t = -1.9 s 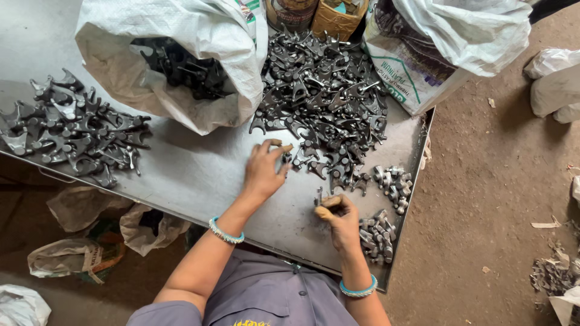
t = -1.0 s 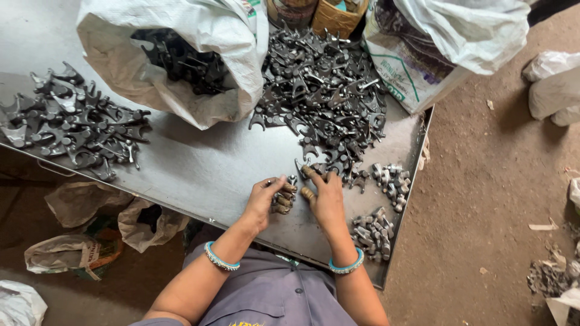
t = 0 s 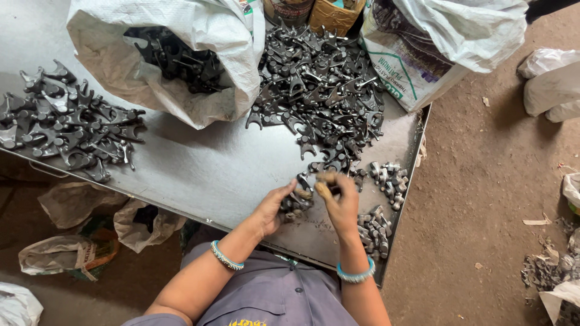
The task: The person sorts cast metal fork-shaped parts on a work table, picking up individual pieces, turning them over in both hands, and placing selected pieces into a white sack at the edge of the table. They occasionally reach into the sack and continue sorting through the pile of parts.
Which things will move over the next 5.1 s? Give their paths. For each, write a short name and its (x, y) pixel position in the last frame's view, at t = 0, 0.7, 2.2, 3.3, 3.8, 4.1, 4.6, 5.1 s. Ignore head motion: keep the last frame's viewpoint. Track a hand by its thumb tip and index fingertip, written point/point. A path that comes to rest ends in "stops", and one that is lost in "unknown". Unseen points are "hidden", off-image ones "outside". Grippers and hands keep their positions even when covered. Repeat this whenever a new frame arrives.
dark metal fork part: (332, 187) (315, 195) hidden hidden hidden hidden hidden hidden
dark metal fork part: hidden hidden hidden (334, 175) (331, 170) (307, 192) (299, 195) (317, 208)
dark metal fork part: (307, 145) (307, 145) (307, 145) (307, 145) (305, 147) (300, 158) (292, 173) (292, 171)
left hand: (297, 179)/(307, 193) (309, 190)/(308, 191) (281, 158)/(272, 143) (305, 182)/(297, 196) (315, 161)/(309, 126) (301, 168)/(300, 145) (291, 167)/(286, 158) (306, 201)/(303, 208)
right hand: (317, 186)/(322, 178) (328, 200)/(334, 178) (320, 201)/(330, 184) (321, 196)/(312, 195) (319, 175)/(345, 154) (301, 207)/(306, 183) (300, 206)/(295, 190) (327, 213)/(332, 195)

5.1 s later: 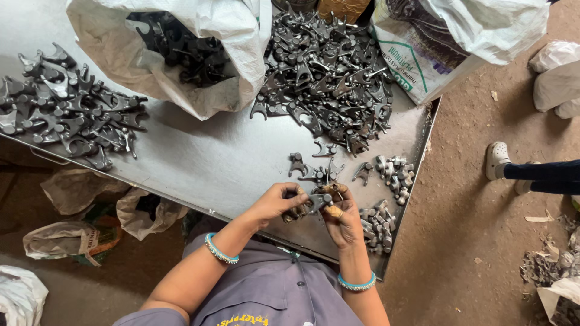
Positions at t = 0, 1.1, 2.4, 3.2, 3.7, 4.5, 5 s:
dark metal fork part: (320, 201) (285, 195) (273, 207) (140, 140) hidden hidden hidden
dark metal fork part: (316, 176) (323, 194) (302, 198) (141, 145) hidden hidden hidden
dark metal fork part: (297, 165) (297, 165) (297, 165) (297, 165) (297, 165) (293, 169) (295, 181)
dark metal fork part: (333, 170) (333, 170) (333, 170) (333, 170) (327, 184) (324, 196) (328, 203)
left hand: (310, 194)/(306, 201) (295, 172)/(298, 178) (292, 205)/(293, 207) (119, 100)/(137, 105) (289, 169)/(286, 146) (299, 178)/(297, 162) (307, 192)/(305, 171)
right hand: (330, 207)/(335, 188) (311, 201)/(332, 188) (288, 196)/(301, 188) (302, 197)/(309, 190) (313, 196)/(328, 178) (311, 206)/(329, 190) (341, 205)/(336, 195)

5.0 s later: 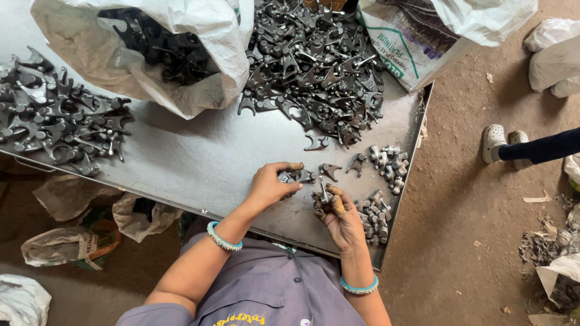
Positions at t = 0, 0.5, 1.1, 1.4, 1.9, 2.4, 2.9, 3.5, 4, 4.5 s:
dark metal fork part: (289, 176) (293, 176) (293, 176) (293, 176) (293, 176) (293, 176) (293, 176) (289, 173) (309, 189) (309, 192)
dark metal fork part: (323, 197) (327, 201) (291, 194) (198, 165) (197, 155) (285, 204) (282, 207) (145, 39) hidden hidden
dark metal fork part: (307, 177) (307, 177) (307, 177) (304, 178) (310, 181) (310, 194) (305, 195) (145, 34) hidden hidden
left hand: (302, 186)/(299, 165) (301, 187)/(301, 181) (287, 197)/(286, 201) (202, 143)/(207, 147) (196, 136)/(200, 132) (306, 189)/(300, 189) (298, 183)/(296, 191) (159, 16)/(159, 21) (232, 123)/(199, 101) (300, 193)/(294, 188)
right hand: (337, 197)/(331, 188) (341, 193)/(331, 193) (310, 195)/(311, 187) (312, 186)/(311, 168) (311, 185)/(317, 172) (327, 187)/(318, 182) (320, 184)/(310, 186) (278, 180)/(292, 164) (312, 198)/(318, 180) (318, 196)/(320, 180)

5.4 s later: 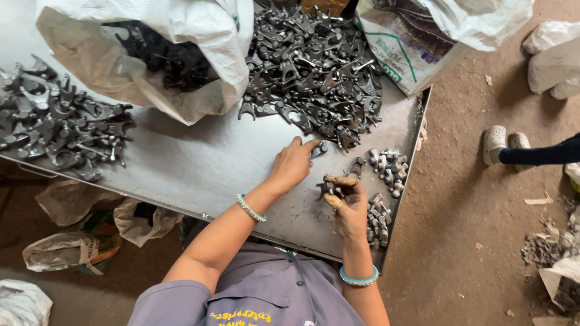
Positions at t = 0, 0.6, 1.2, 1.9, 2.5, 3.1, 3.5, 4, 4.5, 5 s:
grey metal fork part: (318, 149) (322, 164) (322, 164) (315, 183) (162, 164) (132, 142) stops
brownish metal fork part: (328, 188) (315, 195) (287, 200) (286, 193) (168, 169) hidden hidden hidden hidden hidden
dark metal fork part: hidden hidden hidden hidden hidden (301, 177) (295, 185) (309, 202) (309, 205) (280, 202)
left hand: (310, 163)/(318, 141) (306, 193)/(300, 200) (281, 167)/(300, 186) (303, 184)/(301, 188) (154, 141)/(154, 145) (257, 156)/(260, 146) (268, 165)/(270, 158) (287, 186)/(291, 175) (303, 196)/(292, 203) (282, 173)/(294, 185)
right hand: (326, 197)/(338, 181) (323, 202)/(326, 186) (305, 204)/(311, 187) (328, 186)/(332, 172) (321, 125)/(334, 106) (306, 187)/(303, 177) (297, 206)/(300, 183) (313, 208)/(321, 190) (327, 192)/(318, 197) (297, 208)/(297, 199)

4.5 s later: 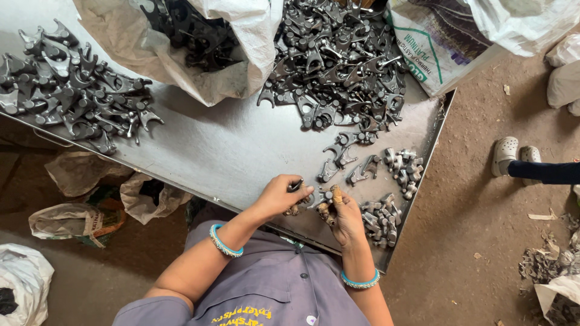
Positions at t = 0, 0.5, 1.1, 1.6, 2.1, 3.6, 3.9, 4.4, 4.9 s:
dark metal fork part: (317, 198) (289, 193) (274, 175) (291, 188) (291, 201) hidden hidden hidden hidden
grey metal fork part: (327, 171) (327, 171) (333, 178) (337, 199) (295, 197) hidden hidden hidden hidden
grey metal fork part: (344, 158) (344, 158) (344, 158) (344, 158) (344, 158) (309, 182) (316, 188) (316, 194) (299, 199)
dark metal fork part: (358, 174) (358, 174) (358, 174) (358, 174) (358, 174) (358, 174) (358, 174) (337, 182) (319, 190)
left hand: (313, 190)/(300, 195) (294, 164)/(304, 177) (283, 154)/(283, 158) (302, 173)/(305, 173) (298, 168)/(313, 180) (268, 120)/(266, 105) (304, 173)/(307, 164) (306, 181)/(307, 183) (308, 177)/(307, 188)
right hand: (336, 188)/(326, 191) (306, 201)/(307, 191) (321, 180)/(336, 171) (353, 186)/(343, 184) (304, 191)/(308, 184) (296, 186)/(309, 178) (326, 195)/(334, 183) (330, 202)/(335, 183) (334, 194)/(325, 189)

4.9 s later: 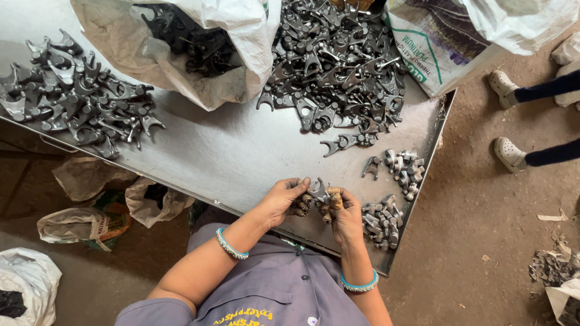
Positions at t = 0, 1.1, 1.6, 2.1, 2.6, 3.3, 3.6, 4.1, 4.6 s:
grey metal fork part: (300, 201) (293, 188) (275, 180) (290, 211) (291, 209) hidden hidden hidden hidden
dark metal fork part: (320, 192) (310, 188) (276, 182) (297, 207) (299, 205) hidden hidden hidden hidden
dark metal fork part: (331, 147) (331, 147) (331, 147) (331, 147) (331, 147) (333, 146) (329, 167) (331, 195) (297, 200)
shiny metal fork part: hidden hidden hidden hidden hidden hidden (324, 120) (320, 154) (321, 154)
left hand: (310, 179)/(308, 190) (298, 168)/(301, 167) (287, 160)/(291, 165) (314, 193)/(307, 197) (312, 184)/(314, 193) (320, 127)/(318, 117) (318, 115)/(331, 100) (307, 154)/(314, 139) (299, 170)/(315, 191)
right hand: (336, 196)/(327, 191) (319, 201)/(331, 180) (318, 201)/(327, 184) (332, 203)/(339, 181) (330, 197)/(331, 182) (333, 158)/(338, 132) (319, 175)/(331, 156) (340, 191)/(341, 185) (332, 183)/(341, 174)

